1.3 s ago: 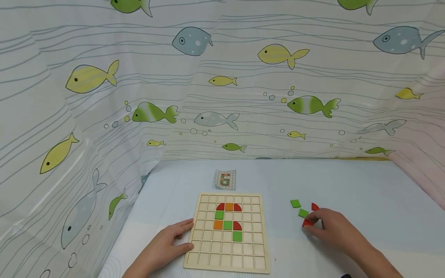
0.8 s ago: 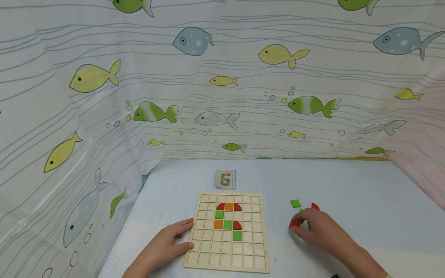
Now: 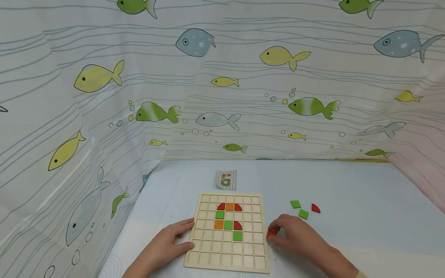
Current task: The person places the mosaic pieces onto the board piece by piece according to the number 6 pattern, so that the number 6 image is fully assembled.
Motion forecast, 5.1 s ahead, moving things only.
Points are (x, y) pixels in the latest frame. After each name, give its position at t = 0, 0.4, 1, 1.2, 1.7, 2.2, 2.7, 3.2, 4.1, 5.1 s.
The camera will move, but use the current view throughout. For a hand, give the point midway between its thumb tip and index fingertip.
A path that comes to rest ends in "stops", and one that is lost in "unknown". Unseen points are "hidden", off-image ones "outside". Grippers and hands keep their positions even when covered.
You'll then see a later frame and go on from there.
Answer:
red quarter-circle tile: (272, 233) (259, 237) (245, 243) (242, 244) (237, 246) stops
right hand: (266, 238) (254, 242) (239, 247) (235, 249) (230, 251) (230, 251) (237, 242) (251, 233) (271, 220) (296, 214)

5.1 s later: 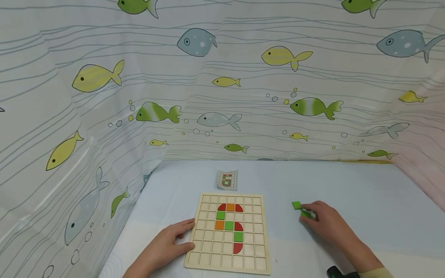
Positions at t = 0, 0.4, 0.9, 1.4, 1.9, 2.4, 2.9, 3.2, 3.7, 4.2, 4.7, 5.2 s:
green square tile: (305, 215) (305, 215) (305, 216) (300, 216) (290, 216) (278, 218) (264, 221) (255, 225) (240, 234) (232, 241) (227, 246) (227, 247)
right hand: (297, 216) (302, 220) (301, 220) (297, 220) (287, 220) (274, 221) (258, 226) (249, 229) (236, 237) (226, 246) (222, 252) (220, 253)

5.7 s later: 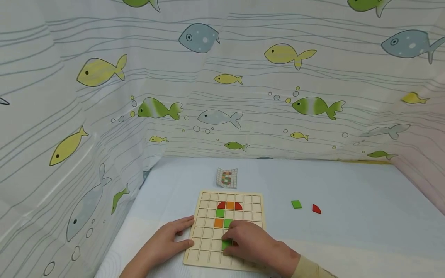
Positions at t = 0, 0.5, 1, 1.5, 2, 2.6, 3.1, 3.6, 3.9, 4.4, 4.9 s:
red quarter-circle tile: (316, 209) (316, 209) (316, 209) (316, 209) (316, 209) (314, 210) (312, 212) (310, 213) (311, 212) (302, 212) (283, 212)
right hand: (219, 250) (232, 236) (254, 226) (281, 215) (308, 209) (310, 214) (307, 215) (304, 217) (306, 217) (297, 217) (278, 217)

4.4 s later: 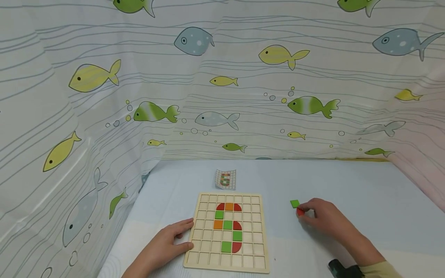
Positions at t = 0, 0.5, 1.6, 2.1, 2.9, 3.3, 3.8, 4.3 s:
red quarter-circle tile: (300, 212) (282, 212) (232, 234) (216, 245) stops
right hand: (296, 216) (277, 217) (226, 238) (211, 251) (211, 251) (224, 240) (249, 223) (264, 216)

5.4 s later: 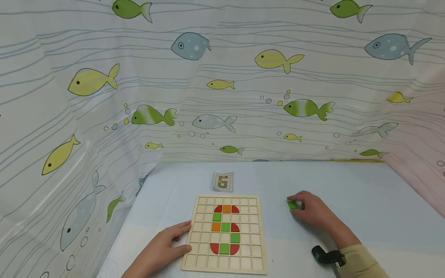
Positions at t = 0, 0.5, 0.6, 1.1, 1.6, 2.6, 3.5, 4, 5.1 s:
green square tile: (293, 205) (292, 205) (291, 205) (282, 206) (266, 209) (229, 226) (216, 236) stops
right hand: (287, 207) (287, 207) (287, 208) (278, 208) (262, 211) (223, 229) (209, 241) stops

